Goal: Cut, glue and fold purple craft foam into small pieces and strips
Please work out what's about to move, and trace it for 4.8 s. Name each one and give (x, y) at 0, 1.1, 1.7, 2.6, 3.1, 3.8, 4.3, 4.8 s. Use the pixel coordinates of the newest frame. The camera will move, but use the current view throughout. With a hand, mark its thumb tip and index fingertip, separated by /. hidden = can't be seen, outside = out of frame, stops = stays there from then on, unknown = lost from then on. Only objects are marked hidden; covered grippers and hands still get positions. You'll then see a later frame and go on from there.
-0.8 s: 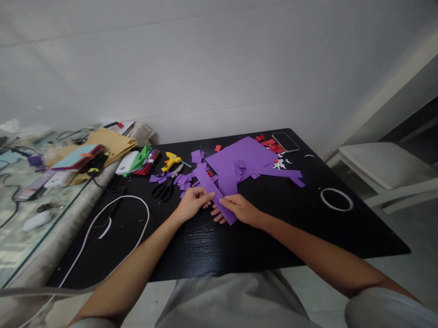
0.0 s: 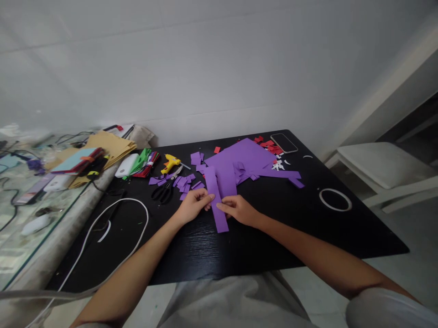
wide purple craft foam strip: (216, 200) (227, 198) (224, 212) (216, 224) (215, 233) (215, 234) (215, 234) (220, 226)
left hand: (217, 197)/(210, 204) (222, 208)/(218, 211) (221, 210)/(218, 212) (221, 201)/(216, 208) (219, 198)/(215, 205) (218, 196)/(215, 203) (221, 200)/(217, 207) (222, 209)/(219, 211)
right hand: (216, 205)/(219, 211) (226, 188)/(229, 194) (222, 194)/(223, 197) (222, 193)/(224, 198) (220, 198)/(224, 204) (219, 200)/(223, 205) (219, 200)/(220, 203) (223, 192)/(226, 196)

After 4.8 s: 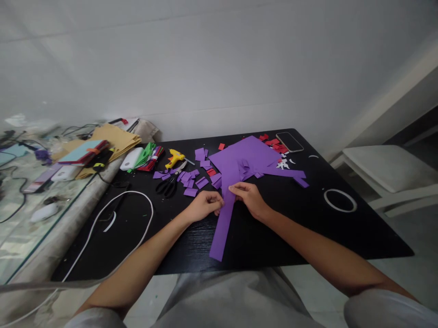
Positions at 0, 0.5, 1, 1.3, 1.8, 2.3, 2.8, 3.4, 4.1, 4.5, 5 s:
wide purple craft foam strip: (224, 221) (230, 204) (237, 193) (225, 203) (214, 211) (226, 186) (229, 206) (227, 208) (204, 188) (217, 193) (224, 198)
left hand: (226, 205)/(222, 207) (221, 212)/(221, 214) (219, 213)/(219, 215) (223, 200)/(222, 201) (221, 200)/(221, 203) (206, 189)/(205, 191) (209, 183)/(207, 185) (210, 184)/(209, 187) (184, 169)/(184, 172) (195, 178)/(194, 180) (206, 186)/(204, 187)
right hand: (228, 188)/(229, 192) (239, 175)/(240, 178) (248, 167)/(249, 170) (238, 176)/(239, 178) (226, 196)/(227, 193) (240, 177)/(242, 175) (227, 198)/(229, 197) (227, 200)/(228, 202) (230, 197)/(230, 198) (235, 184)/(236, 186) (227, 196)/(228, 196)

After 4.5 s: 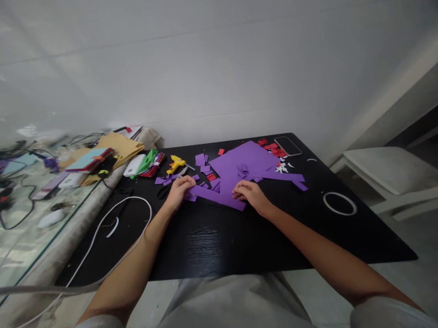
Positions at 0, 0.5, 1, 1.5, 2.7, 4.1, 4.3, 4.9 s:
wide purple craft foam strip: (216, 198) (224, 202) (222, 213) (226, 200) (214, 196) (216, 201) (221, 210) (225, 214)
left hand: (195, 183)/(194, 185) (205, 190)/(204, 192) (214, 210)/(217, 212) (203, 197)/(203, 198) (196, 180)/(194, 183) (199, 181)/(197, 185) (207, 189)/(205, 192) (209, 193)/(210, 194)
right hand: (234, 189)/(236, 191) (227, 200)/(227, 200) (226, 208)/(224, 209) (231, 196)/(230, 199) (231, 198)/(232, 199) (230, 199)/(233, 207) (225, 204)/(229, 209) (224, 213)/(225, 208)

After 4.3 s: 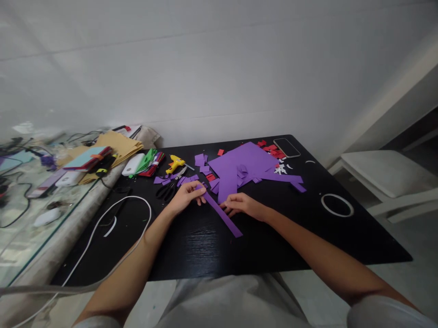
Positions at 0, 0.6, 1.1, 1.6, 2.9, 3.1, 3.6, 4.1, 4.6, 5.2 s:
left hand: (206, 189)/(204, 192) (208, 194)/(209, 195) (208, 193)/(208, 185) (208, 194)/(210, 186) (214, 200)/(214, 198) (216, 203)/(214, 206) (221, 202)/(219, 206) (221, 202)/(218, 202) (222, 206)/(221, 199) (220, 204)/(219, 197)
right hand: (224, 204)/(228, 210) (223, 214)/(224, 209) (224, 208)/(223, 204) (224, 204)/(224, 199) (224, 206)/(223, 197) (224, 209)/(223, 197) (222, 212)/(221, 198) (220, 214)/(223, 201) (220, 213)/(221, 201) (220, 212)/(220, 203)

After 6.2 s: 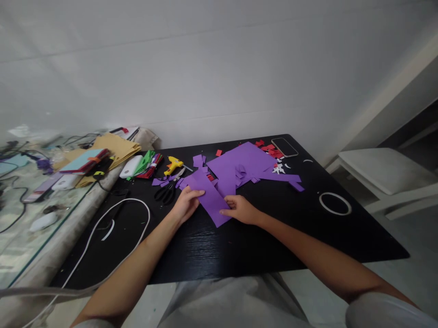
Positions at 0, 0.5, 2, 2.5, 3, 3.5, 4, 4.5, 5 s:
wide purple craft foam strip: (210, 197) (212, 200) (220, 216) (220, 216) (224, 219) (231, 215) (234, 217) stops
left hand: (206, 192)/(207, 186) (210, 194)/(209, 187) (207, 190)/(202, 187) (205, 187)/(202, 187) (209, 190)/(206, 190) (212, 196)/(211, 188) (215, 201)/(216, 191) (214, 198)/(216, 198) (215, 198)/(213, 201)
right hand: (218, 214)/(220, 208) (218, 213)/(218, 208) (221, 226)/(214, 216) (221, 224)/(214, 216) (219, 208)/(225, 210) (221, 199)/(221, 202) (221, 200)/(220, 206) stops

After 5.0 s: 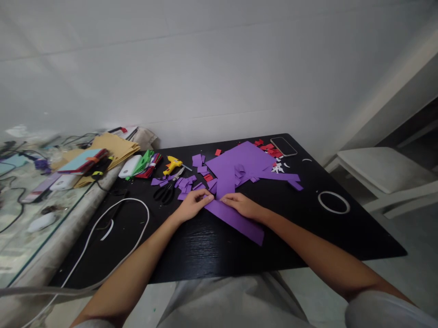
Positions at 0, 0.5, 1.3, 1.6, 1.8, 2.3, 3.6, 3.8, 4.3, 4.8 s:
wide purple craft foam strip: (233, 218) (230, 223) (207, 200) stops
left hand: (214, 197)/(213, 201) (214, 195)/(208, 203) (191, 177)/(187, 188) (197, 180)/(195, 181) (206, 187)/(206, 189) (213, 193)/(211, 198) (190, 175)/(195, 180) (206, 187)/(208, 190) (207, 188)/(202, 195) (189, 175)/(188, 181)

